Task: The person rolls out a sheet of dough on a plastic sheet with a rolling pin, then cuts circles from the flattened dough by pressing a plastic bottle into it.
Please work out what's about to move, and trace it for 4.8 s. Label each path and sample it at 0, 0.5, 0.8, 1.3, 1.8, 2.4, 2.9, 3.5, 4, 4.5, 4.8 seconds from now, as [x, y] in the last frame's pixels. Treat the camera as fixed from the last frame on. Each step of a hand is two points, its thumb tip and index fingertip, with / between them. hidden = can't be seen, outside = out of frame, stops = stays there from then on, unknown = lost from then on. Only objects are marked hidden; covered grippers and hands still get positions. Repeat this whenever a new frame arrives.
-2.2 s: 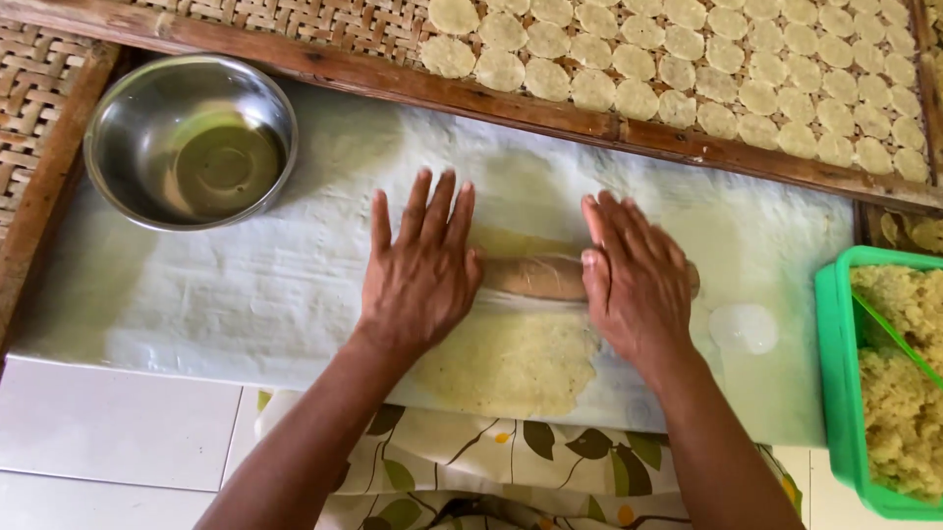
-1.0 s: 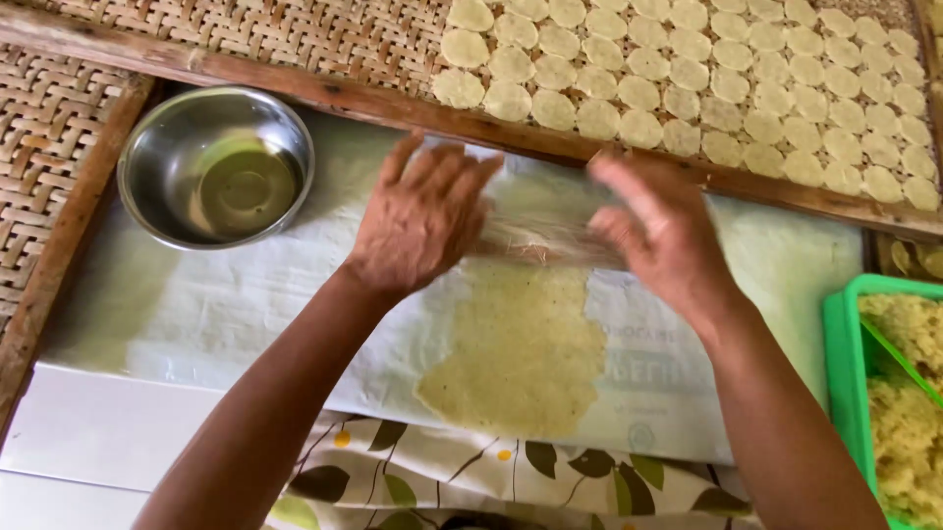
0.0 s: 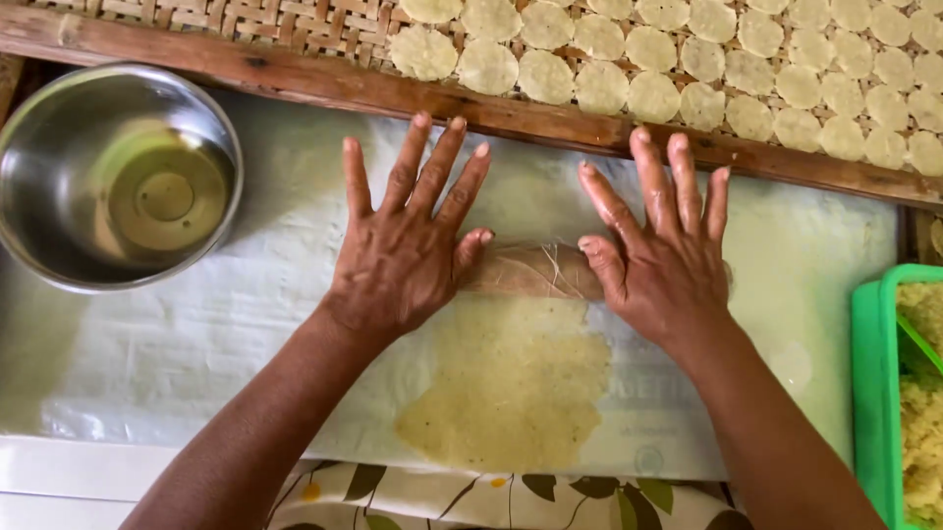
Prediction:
plastic-wrapped wooden rolling pin: [539, 272] [544, 265] [551, 334] [560, 357] [548, 397] [553, 363] [555, 409] [699, 390] [839, 381] [812, 363] [815, 348]
small translucent plastic bottle cutter: [781, 362] [781, 362] [781, 362] [781, 362] [781, 362] [781, 362] [781, 362] [781, 362] [781, 362] [742, 352] [731, 345]
left hand: [488, 233]/[483, 150] [490, 225]/[478, 145] [474, 358]/[463, 277] [510, 292]/[492, 201] [477, 366]/[457, 293] [479, 297]/[467, 222] [492, 388]/[476, 311] [444, 471]/[442, 463] [493, 508]/[486, 504] [456, 434]/[465, 418] [412, 340]/[448, 317]
right hand: [583, 241]/[587, 170] [575, 243]/[576, 181] [596, 352]/[599, 281] [593, 272]/[591, 213] [596, 344]/[574, 286] [592, 286]/[585, 223] [568, 390]/[581, 312] [701, 439]/[791, 399] [798, 419]/[877, 376] [739, 365]/[760, 324] [719, 364]/[746, 314]

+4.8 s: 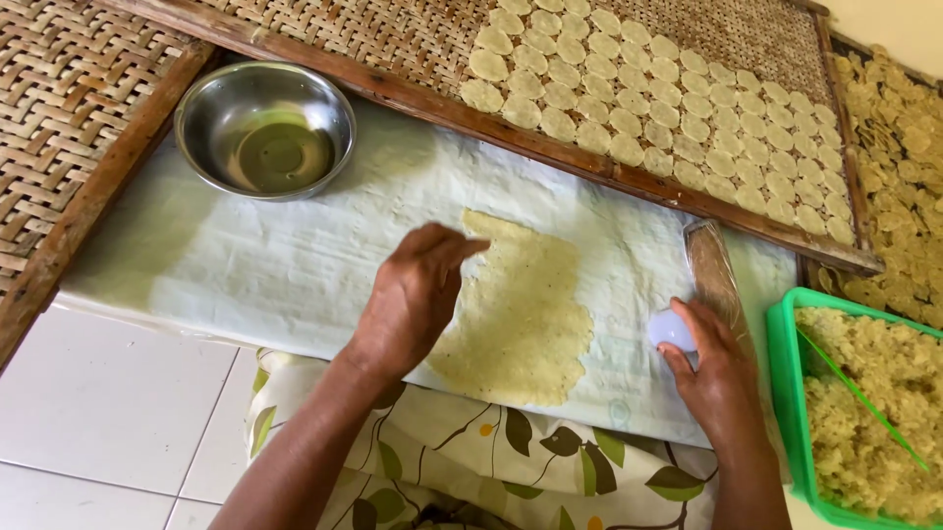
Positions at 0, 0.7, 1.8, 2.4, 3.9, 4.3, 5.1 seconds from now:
small translucent plastic bottle cutter: [672, 331] [622, 267] [564, 245] [561, 253] [557, 254] [615, 211] [555, 247]
left hand: [452, 264]/[481, 245] [479, 233]/[508, 200] [415, 260]/[405, 256] [585, 445]/[588, 427] [584, 445]/[595, 420] [588, 445]/[601, 421] [590, 445]/[602, 423]
right hand: [665, 346]/[679, 302] [613, 287]/[620, 237] [562, 269]/[552, 220] [559, 274]/[549, 228] [560, 272]/[548, 229] [615, 224]/[616, 173] [556, 263]/[546, 220]

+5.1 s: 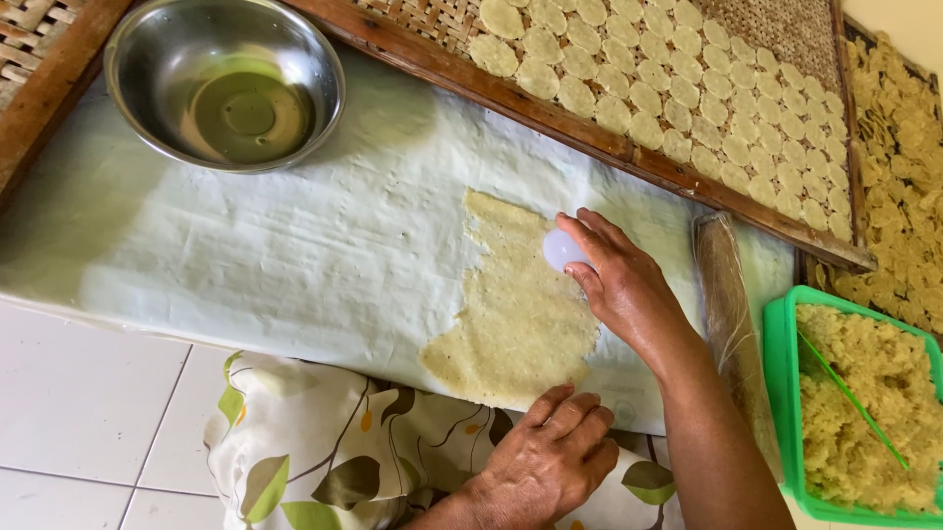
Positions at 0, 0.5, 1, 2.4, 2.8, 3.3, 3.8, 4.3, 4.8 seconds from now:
small translucent plastic bottle cutter: [567, 249] [567, 249] [569, 253] [530, 245] [520, 239] [526, 246] stops
right hand: [567, 268]/[562, 218] [565, 265]/[560, 215] [567, 269]/[562, 220] [533, 265]/[522, 214] [523, 258]/[510, 210] [530, 268]/[516, 217] [527, 272]/[514, 220] [535, 274]/[504, 230] [537, 271]/[510, 228]

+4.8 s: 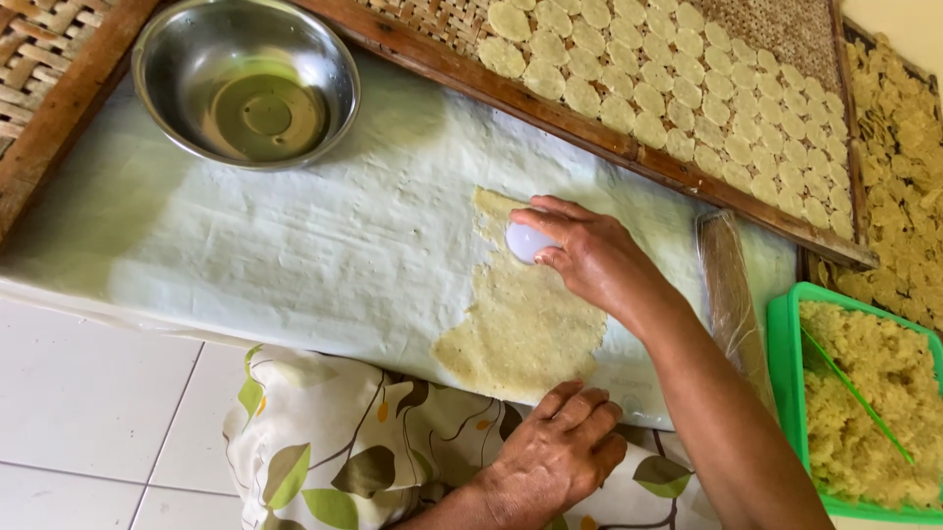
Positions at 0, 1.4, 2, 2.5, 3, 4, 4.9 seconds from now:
small translucent plastic bottle cutter: [530, 238] [536, 279] [510, 275] [513, 281] [511, 281] [515, 279] [565, 281]
left hand: [596, 467]/[609, 444] [604, 477]/[611, 456] [607, 472]/[612, 453] [599, 478]/[613, 450] [583, 504]/[613, 456] [598, 477]/[614, 454] [593, 500]/[612, 456]
right hand: [539, 260]/[512, 218] [540, 311]/[526, 254] [514, 301]/[497, 246] [520, 305]/[498, 256] [522, 308]/[495, 263] [520, 307]/[499, 258] [569, 307]/[559, 256]

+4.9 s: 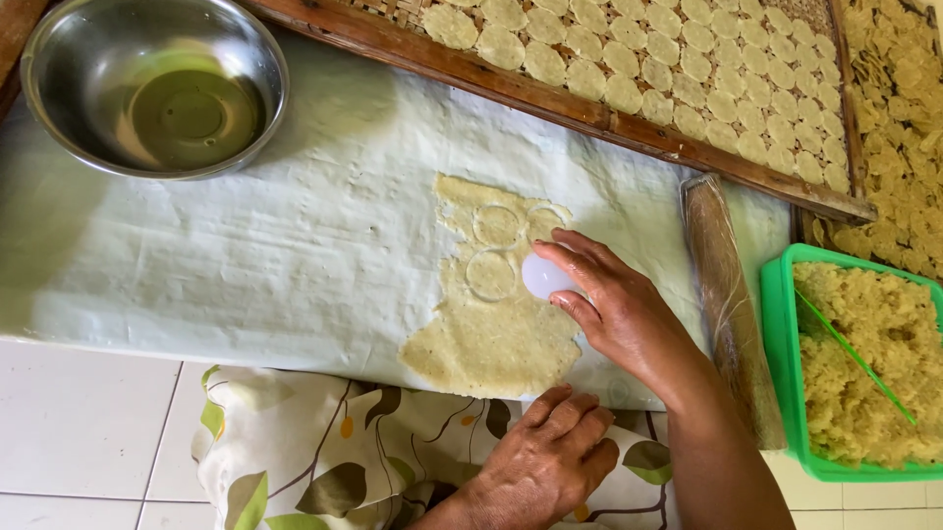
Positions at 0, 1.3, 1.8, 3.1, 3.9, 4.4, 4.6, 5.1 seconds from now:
small translucent plastic bottle cutter: [548, 274] [545, 270] [544, 272] [537, 266] [543, 267] [473, 324] [463, 324] [463, 327]
left hand: [588, 498]/[606, 453] [589, 471]/[601, 446] [589, 471]/[601, 446] [591, 468]/[599, 442] [590, 470]/[599, 447] [591, 473]/[599, 452] [594, 471]/[603, 445] [586, 471]/[598, 449]
right hand: [555, 300]/[540, 247] [544, 301]/[529, 245] [549, 299]/[533, 246] [542, 288]/[527, 236] [543, 300]/[534, 239] [483, 363]/[457, 304] [471, 364]/[443, 307] [471, 357]/[446, 300]

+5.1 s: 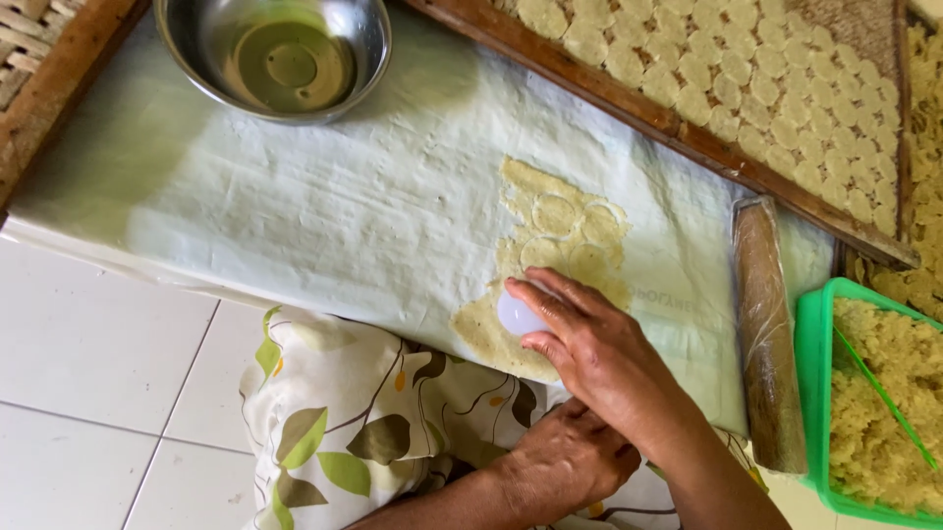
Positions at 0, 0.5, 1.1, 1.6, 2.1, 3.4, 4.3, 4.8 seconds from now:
small translucent plastic bottle cutter: [523, 308] [529, 330] [543, 340] [539, 339] [543, 344] [584, 345] [581, 334] [584, 334]
left hand: [611, 470]/[624, 450] [597, 494]/[610, 480] [569, 504]/[586, 475] [570, 511]/[587, 486] [565, 516]/[584, 489] [549, 490]/[578, 461] stops
right hand: [526, 339]/[512, 279] [526, 354]/[520, 294] [548, 374]/[523, 314] [539, 367]/[526, 309] [544, 369]/[533, 307] [582, 371]/[579, 313] [582, 366]/[576, 307] [587, 361]/[579, 303]

